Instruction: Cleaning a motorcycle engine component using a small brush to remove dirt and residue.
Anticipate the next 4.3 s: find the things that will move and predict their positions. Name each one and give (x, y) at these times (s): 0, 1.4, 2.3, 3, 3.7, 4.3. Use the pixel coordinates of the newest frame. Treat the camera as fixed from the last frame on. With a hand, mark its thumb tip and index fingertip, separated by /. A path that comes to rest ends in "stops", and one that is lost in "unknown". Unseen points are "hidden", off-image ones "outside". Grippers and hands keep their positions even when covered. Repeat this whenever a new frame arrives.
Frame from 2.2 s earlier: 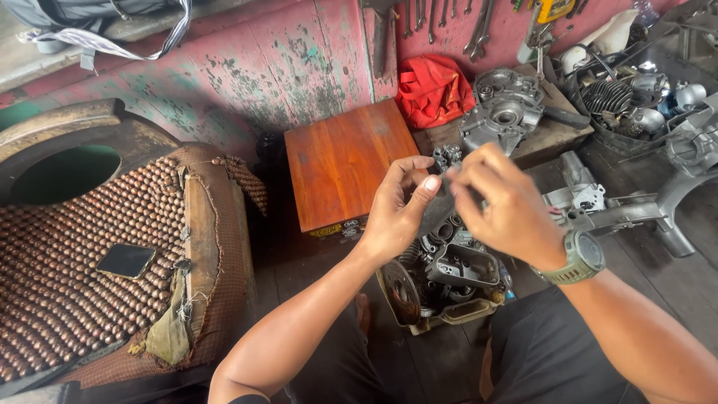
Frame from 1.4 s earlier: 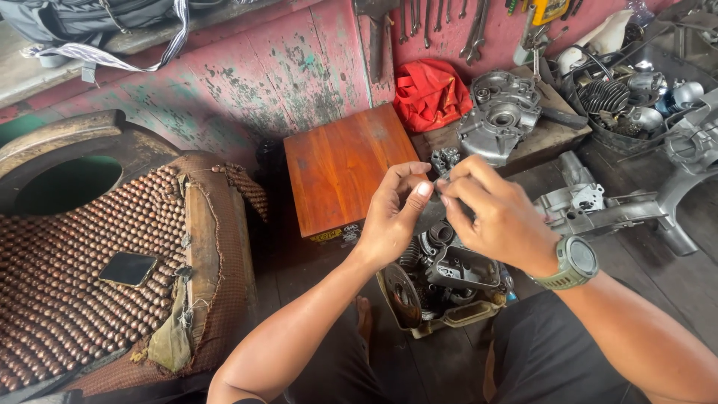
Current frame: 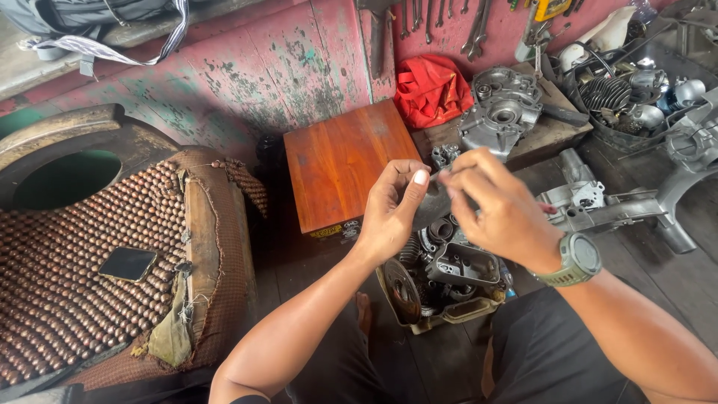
right hand: (448, 184)/(448, 191) (460, 168)/(460, 169) (450, 182)/(444, 178) (455, 179)/(446, 171) (464, 170)/(457, 162) (459, 176)/(449, 163)

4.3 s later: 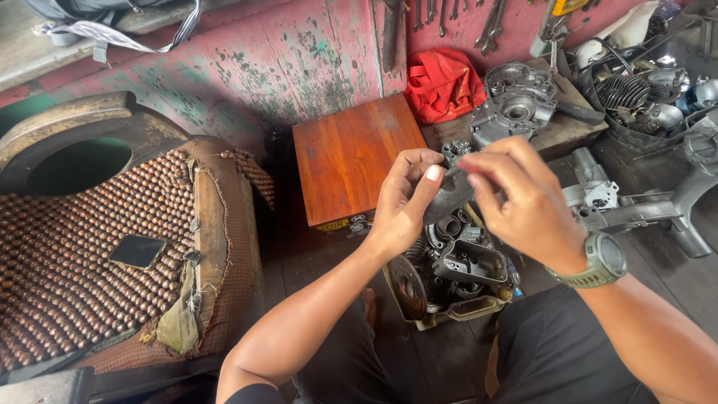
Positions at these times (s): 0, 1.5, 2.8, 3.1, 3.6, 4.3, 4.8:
right hand: (473, 171)/(463, 158) (466, 177)/(459, 164) (473, 176)/(456, 171) (474, 177)/(457, 170) (469, 176)/(453, 168) (478, 178)/(456, 167) (462, 185)/(449, 175)

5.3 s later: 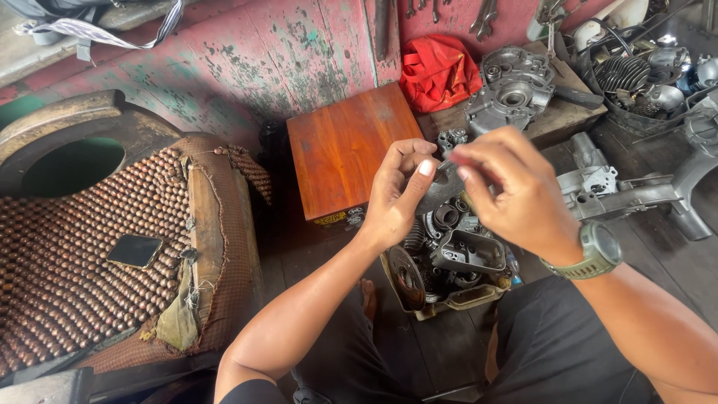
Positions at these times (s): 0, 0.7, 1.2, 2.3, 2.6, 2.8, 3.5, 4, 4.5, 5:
grey metal engine cover: (442, 185) (440, 188) (439, 179) (441, 173) (439, 176) (443, 173) (445, 169) (443, 170) (439, 183) (437, 184)
small red-handled brush: (503, 177) hidden hidden hidden hidden hidden (533, 142) (523, 148) (506, 162) (506, 155)
left hand: (428, 165)/(433, 147) (430, 168)/(431, 148) (424, 165)/(428, 146) (418, 159)/(421, 146) (420, 159)/(424, 147) (418, 160)/(422, 146) (411, 160)/(417, 147) (413, 159)/(419, 148) (421, 161)/(428, 152) (421, 161)/(428, 150)
right hand: (462, 167)/(453, 149) (462, 171)/(446, 160) (461, 166)/(456, 149) (472, 159)/(465, 143) (459, 173)/(447, 160) (476, 150)/(470, 138) (489, 139)/(485, 127) (477, 152)/(472, 141) (459, 171)/(454, 163) (458, 171)/(452, 164)

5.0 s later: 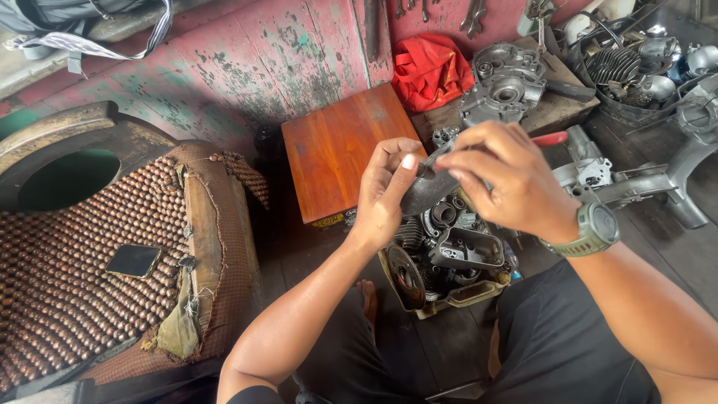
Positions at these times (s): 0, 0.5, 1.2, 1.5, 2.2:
grey metal engine cover: (429, 183) (433, 178) (428, 189) (436, 190) (450, 207)
small red-handled brush: (496, 151) (501, 147) (489, 158) (496, 160) (512, 168)
left hand: (412, 161)/(418, 150) (413, 161)/(418, 149) (407, 171)/(409, 154) (424, 176)/(431, 158) (449, 186)/(459, 176)
right hand: (450, 169)/(443, 163) (461, 160)/(452, 157) (450, 172)/(437, 173) (457, 176)/(446, 179) (470, 189)/(459, 181)

